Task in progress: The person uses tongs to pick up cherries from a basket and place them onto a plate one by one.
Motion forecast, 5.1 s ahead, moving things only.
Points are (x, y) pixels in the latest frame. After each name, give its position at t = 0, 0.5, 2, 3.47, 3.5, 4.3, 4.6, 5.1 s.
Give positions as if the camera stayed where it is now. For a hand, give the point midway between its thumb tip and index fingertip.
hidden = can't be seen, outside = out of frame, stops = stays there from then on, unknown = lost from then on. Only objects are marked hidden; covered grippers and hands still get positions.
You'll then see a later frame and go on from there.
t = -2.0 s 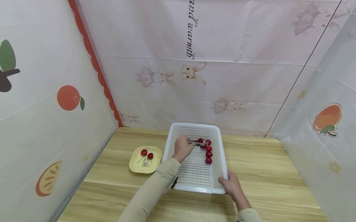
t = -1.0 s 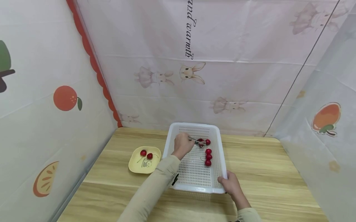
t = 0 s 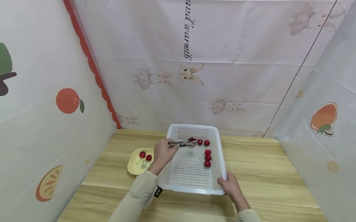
metal tongs: (182, 144) (175, 144) (143, 157) (131, 163) (131, 163) (142, 153) (146, 150) (154, 146)
red cherry: (192, 141) (188, 140) (159, 144) (148, 157) stops
left hand: (175, 144) (168, 146) (134, 163) (123, 168) (123, 168) (134, 158) (138, 155) (146, 150)

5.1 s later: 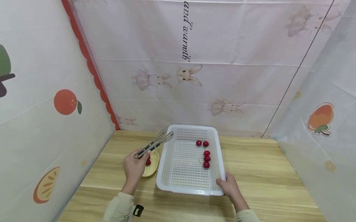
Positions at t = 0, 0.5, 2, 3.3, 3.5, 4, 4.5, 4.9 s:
metal tongs: (153, 145) (165, 141) (188, 138) (193, 143) (193, 142) (191, 138) (185, 140) (181, 142)
red cherry: (199, 143) (199, 143) (199, 143) (200, 143) (199, 142) (198, 140) (194, 139) (190, 139)
left hand: (145, 150) (157, 146) (182, 139) (185, 144) (185, 143) (183, 141) (179, 139) (175, 142)

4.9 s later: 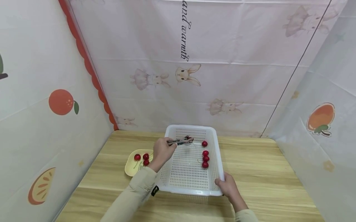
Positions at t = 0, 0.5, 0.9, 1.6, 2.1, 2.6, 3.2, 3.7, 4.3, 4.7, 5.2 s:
metal tongs: (180, 142) (175, 145) (169, 148) (159, 149) (147, 151) (138, 154) (132, 160) (133, 165) (134, 161) (135, 155) (141, 148)
red cherry: (189, 139) (188, 142) (182, 143) (174, 143) (164, 141) (156, 141) (149, 148) (149, 157) stops
left hand: (173, 142) (168, 147) (162, 149) (152, 152) (139, 155) (130, 158) (123, 165) (124, 169) (125, 165) (126, 160) (133, 153)

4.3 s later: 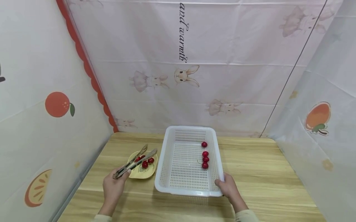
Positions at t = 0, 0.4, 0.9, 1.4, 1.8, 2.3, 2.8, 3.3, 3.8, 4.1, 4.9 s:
metal tongs: (134, 163) (135, 158) (141, 151) (151, 146) (158, 142) (170, 139) (178, 137) (184, 140) (188, 140) (192, 141) (197, 144)
left hand: (125, 168) (127, 162) (133, 156) (143, 150) (150, 147) (161, 142) (170, 140) (177, 142) (182, 140) (184, 141) (191, 147)

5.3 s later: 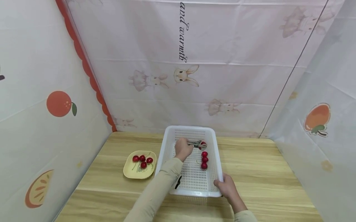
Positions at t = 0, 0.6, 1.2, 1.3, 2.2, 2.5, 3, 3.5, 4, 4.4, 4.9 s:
metal tongs: (195, 144) (196, 144) (196, 141) (197, 142) (186, 148) (178, 148) (173, 150) (167, 151) (156, 152) (147, 155) (138, 158)
red cherry: (203, 145) (203, 144) (203, 140) (204, 141) (196, 147) (191, 146) (186, 146) (182, 144) (172, 142) (165, 142) (154, 143)
left hand: (189, 144) (191, 145) (191, 142) (191, 142) (178, 147) (171, 148) (165, 152) (158, 154) (148, 156) (139, 159) (129, 163)

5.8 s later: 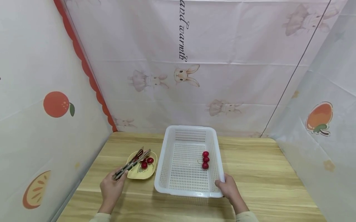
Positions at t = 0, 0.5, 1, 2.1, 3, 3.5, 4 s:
metal tongs: (131, 164) (131, 163) (136, 158) (156, 148) (174, 144) (182, 142) (189, 145)
left hand: (122, 170) (122, 169) (126, 165) (147, 153) (164, 148) (173, 146) (180, 147)

